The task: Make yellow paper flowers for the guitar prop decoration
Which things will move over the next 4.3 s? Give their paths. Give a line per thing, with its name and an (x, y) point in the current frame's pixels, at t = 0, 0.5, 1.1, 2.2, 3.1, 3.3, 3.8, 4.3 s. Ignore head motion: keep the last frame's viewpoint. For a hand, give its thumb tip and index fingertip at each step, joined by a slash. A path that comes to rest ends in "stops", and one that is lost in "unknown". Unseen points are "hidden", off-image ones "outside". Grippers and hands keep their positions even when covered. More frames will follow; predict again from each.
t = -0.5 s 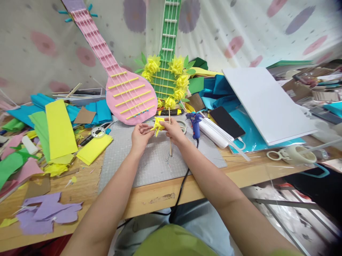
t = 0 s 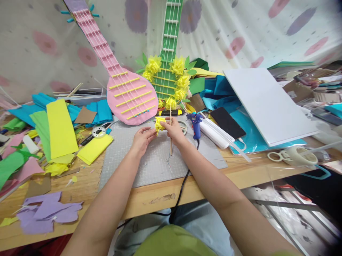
yellow paper flower: (160, 124) (157, 125) (157, 125) (149, 120) (147, 120) (147, 120) (147, 120) (144, 122)
thin wooden stick: (171, 131) (169, 132) (170, 132) (160, 130) (159, 131) stops
left hand: (156, 129)/(150, 128) (153, 128)/(149, 127) (156, 129)/(152, 124) (149, 128)/(142, 119) (146, 127)/(138, 124) (146, 128)/(139, 122) (145, 126)/(136, 126) (145, 126)/(133, 129)
right hand: (160, 121)/(165, 119) (157, 124)/(162, 120) (158, 122)/(163, 120) (156, 129)/(157, 132) (155, 131)/(156, 132) (156, 130)/(156, 132) (155, 131)/(156, 137) (154, 131)/(155, 134)

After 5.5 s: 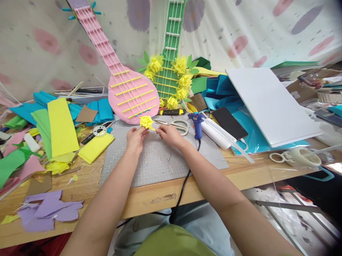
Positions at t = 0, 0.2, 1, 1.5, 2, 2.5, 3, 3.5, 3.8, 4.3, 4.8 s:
yellow paper flower: (146, 122) (145, 122) (145, 124) (146, 124) (145, 124) (146, 124) (145, 123) (140, 123) (157, 133) (164, 126) (163, 125)
thin wooden stick: (160, 132) (160, 132) (160, 133) (161, 133) (160, 133) (160, 134) (160, 134) (170, 126) (170, 132) (175, 130) (175, 129)
left hand: (145, 128)/(136, 128) (144, 127)/(134, 129) (143, 126)/(134, 128) (146, 128)/(137, 128) (147, 129)/(135, 127) (143, 127)/(135, 128) (143, 126)/(135, 128) (137, 124)/(130, 125) (154, 133)/(148, 126) (150, 127)/(148, 128) (154, 127)/(151, 128)
right hand: (156, 130)/(158, 135) (155, 132)/(156, 132) (157, 132)/(157, 136) (157, 131)/(157, 136) (156, 132)/(156, 137) (157, 132)/(157, 137) (155, 132)/(156, 135) (159, 124)/(164, 128) (157, 124)/(160, 125) (163, 121)/(167, 121) (163, 120)/(168, 121)

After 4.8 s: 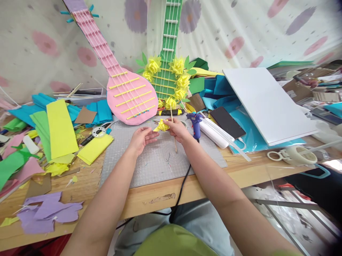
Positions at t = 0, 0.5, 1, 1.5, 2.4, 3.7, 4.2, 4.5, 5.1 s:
yellow paper flower: (162, 126) (159, 126) (159, 125) (159, 124) (149, 119) (146, 122) (149, 120) (149, 120) (155, 125)
thin wooden stick: (174, 129) (170, 126) (168, 125) (170, 126) (157, 132) (160, 136) (161, 136) (164, 139) (166, 141)
left hand: (152, 127)/(150, 129) (152, 128)/(152, 128) (152, 130)/(146, 126) (152, 129)/(148, 126) (144, 126)/(141, 122) (144, 126)/(134, 129) (144, 128)/(140, 125) (144, 127)/(136, 126) (152, 129)/(145, 127)
right hand: (161, 120)/(166, 121) (158, 125)/(162, 119) (158, 127)/(160, 120) (159, 126)/(161, 119) (153, 130)/(153, 133) (152, 132)/(155, 137) (154, 130)/(154, 136) (155, 129)/(157, 133) (157, 123)/(157, 119)

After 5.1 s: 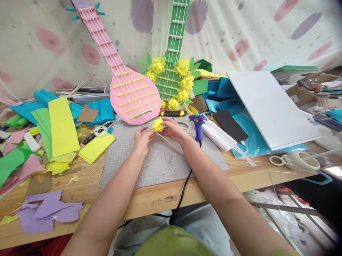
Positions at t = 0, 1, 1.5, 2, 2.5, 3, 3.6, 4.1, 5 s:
yellow paper flower: (158, 126) (158, 124) (149, 123) (149, 123) (148, 123) stops
thin wooden stick: (168, 142) (169, 142) (162, 135) stops
left hand: (154, 130)/(147, 128) (155, 129)/(145, 132) (147, 127)/(140, 129) (146, 128)/(138, 129) (145, 127)/(135, 129) (148, 129)/(136, 129) (146, 127)/(138, 128) (145, 127)/(137, 127) (149, 129)/(137, 128)
right hand: (160, 124)/(160, 119) (160, 125)/(160, 120) (156, 133)/(159, 134) (158, 132)/(159, 136) (156, 133)/(158, 134) (156, 132)/(159, 137) stops

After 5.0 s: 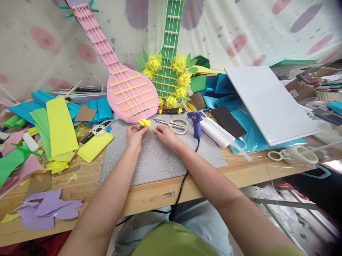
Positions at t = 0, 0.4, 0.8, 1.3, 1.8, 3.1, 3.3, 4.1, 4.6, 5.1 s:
yellow paper flower: (145, 123) (145, 122) (145, 123) (144, 126) (141, 125) (141, 131) (142, 138) (144, 136) (141, 129) (141, 130)
thin wooden stick: (160, 133) (160, 133) (161, 133) (161, 134) (163, 134) (172, 129) (173, 128) (173, 128) (173, 128) (170, 130)
left hand: (147, 128)/(135, 126) (146, 127)/(135, 126) (140, 123)/(140, 123) (142, 121)/(139, 123) (140, 123)/(132, 124) (143, 131)/(139, 125) (147, 136)/(143, 128) (150, 143)/(149, 129) (138, 124)/(138, 123) (147, 129)/(142, 125)
right hand: (154, 131)/(155, 136) (154, 130)/(155, 134) (154, 131)/(156, 133) (154, 132)/(157, 133) (157, 132)/(157, 132) (166, 127)/(165, 125) (166, 127)/(165, 125) (166, 127)/(164, 125) (166, 127)/(165, 125) (164, 129)/(162, 126)

